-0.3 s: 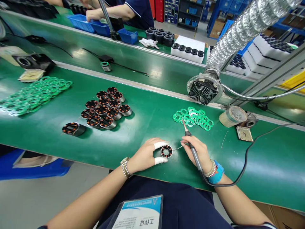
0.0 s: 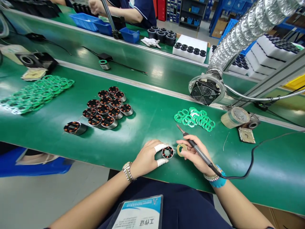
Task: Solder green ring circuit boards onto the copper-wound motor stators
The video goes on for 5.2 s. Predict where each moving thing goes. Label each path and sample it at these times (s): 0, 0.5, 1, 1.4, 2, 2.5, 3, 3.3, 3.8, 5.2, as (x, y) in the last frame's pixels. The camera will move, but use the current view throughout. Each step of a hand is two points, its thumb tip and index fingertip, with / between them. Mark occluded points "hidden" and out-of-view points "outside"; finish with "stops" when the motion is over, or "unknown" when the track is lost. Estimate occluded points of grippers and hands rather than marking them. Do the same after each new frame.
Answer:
soldering iron: (195, 147) (195, 146) (178, 150) (176, 151) (186, 146) (184, 142) (177, 141) (176, 142) (184, 145) (178, 156)
green ring circuit board: (182, 149) (181, 144) (169, 151) (168, 153) stops
left hand: (168, 161)/(169, 147) (171, 160)/(169, 148) (167, 158)/(165, 148) (166, 158)/(165, 148) (165, 160)/(169, 153) (165, 159)/(168, 153) (165, 159)/(168, 153) (165, 160)/(168, 154) (165, 160)/(169, 154) (165, 150)/(165, 148)
right hand: (182, 153)/(184, 139) (179, 147)/(181, 137) (164, 160)/(165, 145) (163, 162)/(165, 147) (175, 151)/(175, 139) (173, 147)/(173, 136) (173, 148)/(165, 138) (173, 149)/(165, 140) (175, 152)/(173, 140) (170, 160)/(166, 151)

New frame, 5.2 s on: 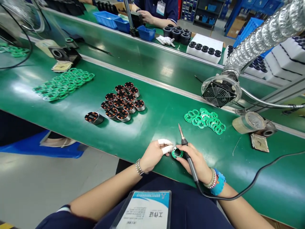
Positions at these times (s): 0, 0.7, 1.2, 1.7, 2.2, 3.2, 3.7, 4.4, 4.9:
soldering iron: (188, 156) (187, 156) (186, 158) (202, 164) (206, 165) (189, 153) (193, 159) (193, 161) (208, 166)
left hand: (175, 148)/(174, 147) (177, 152)/(176, 149) (175, 153)/(173, 154) (173, 153)/(171, 153) (173, 152)/(170, 153) (172, 151)/(171, 153) (176, 157)/(175, 159) stops
right hand: (179, 158)/(177, 149) (179, 156)/(176, 150) (180, 158)/(175, 153) (189, 160)/(185, 153) (193, 161)/(188, 158) (181, 157)/(176, 147) (181, 160)/(181, 148) (183, 157)/(179, 155) (195, 163)/(190, 161)

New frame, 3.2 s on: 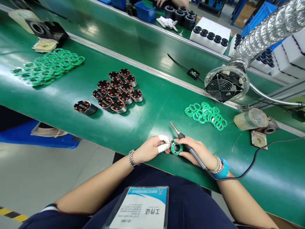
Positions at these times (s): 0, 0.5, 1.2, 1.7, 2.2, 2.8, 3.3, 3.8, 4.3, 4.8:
soldering iron: (190, 149) (193, 155) (194, 158) (210, 164) (210, 164) (191, 153) (190, 154) (187, 151) (206, 164) (208, 172)
left hand: (171, 146)/(170, 148) (175, 153)/(174, 154) (175, 151)/(173, 153) (174, 150)/(172, 152) (173, 150)/(172, 153) (173, 151)/(172, 147) (174, 151)/(173, 150) (179, 151)/(175, 151) (175, 150)/(172, 149) (173, 150)/(172, 149)
right hand: (180, 153)/(176, 143) (181, 155)/(181, 143) (183, 153)/(179, 151) (195, 160)/(191, 158) (196, 160)/(190, 157) (179, 153)/(179, 142) (179, 153)/(181, 143) (181, 148)/(175, 145) (194, 159)/(191, 153) (195, 167)/(189, 162)

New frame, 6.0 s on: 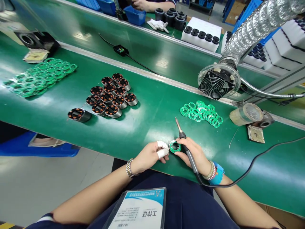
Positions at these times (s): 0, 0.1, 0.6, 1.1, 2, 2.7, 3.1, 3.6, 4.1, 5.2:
copper-wound motor stator: (174, 148) (175, 148) (179, 151) (172, 160) (176, 151) (178, 152) (180, 148) (182, 147) (183, 154) (182, 148)
green ring circuit board: (175, 147) (176, 147) (180, 150) (173, 160) (177, 150) (179, 152) (181, 147) (183, 147) (184, 154) (183, 148)
left hand: (168, 151)/(167, 155) (168, 152)/(168, 154) (168, 150)/(169, 156) (167, 151)/(169, 149) (164, 157)/(173, 150) (165, 146)/(167, 146) (171, 146)/(169, 150) (174, 144)/(169, 143) (168, 149)/(168, 150) (170, 146)/(168, 150)

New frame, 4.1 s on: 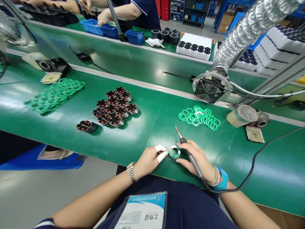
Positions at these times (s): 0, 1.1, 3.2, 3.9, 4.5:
soldering iron: (190, 156) (185, 157) (201, 129) (187, 155) (186, 150)
copper-wound motor stator: (174, 153) (174, 148) (178, 65) (155, 79) (155, 79)
green ring circuit board: (174, 152) (174, 147) (178, 63) (155, 76) (155, 76)
copper-wound motor stator: (132, 109) (132, 109) (132, 109) (163, 143) (169, 152)
green ring circuit board: hidden hidden (196, 122) (179, 148) (177, 148)
left hand: (168, 153)/(168, 154) (170, 150)/(168, 154) (178, 97)/(178, 87) (162, 147)/(165, 144) (169, 159)/(171, 156)
right hand: (178, 159)/(177, 147) (177, 157)/(174, 152) (196, 127)/(194, 121) (180, 154)/(176, 147) (178, 151)/(177, 144)

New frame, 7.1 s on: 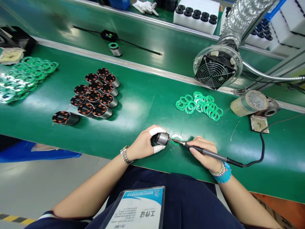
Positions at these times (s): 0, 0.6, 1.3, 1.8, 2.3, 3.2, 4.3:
soldering iron: (205, 151) (206, 148) (194, 151) (201, 143) (198, 140) (181, 144) (185, 148)
copper-wound motor stator: (160, 139) (161, 140) (160, 138) (166, 145) (167, 145) stops
green ring circuit board: (176, 139) (176, 139) (179, 140) (183, 143) (182, 136) (169, 145) (169, 144)
left hand: (164, 145)/(166, 134) (165, 145)/(166, 135) (165, 147)/(165, 133) (171, 153)/(172, 138) (171, 154)/(171, 140) (168, 154)/(169, 144) (158, 151)/(162, 140)
right hand: (191, 148)/(186, 146) (192, 144)/(190, 139) (189, 148)/(183, 145) (187, 146)/(191, 134) (185, 143)/(187, 131) (170, 155)/(167, 139) (173, 151)/(171, 140)

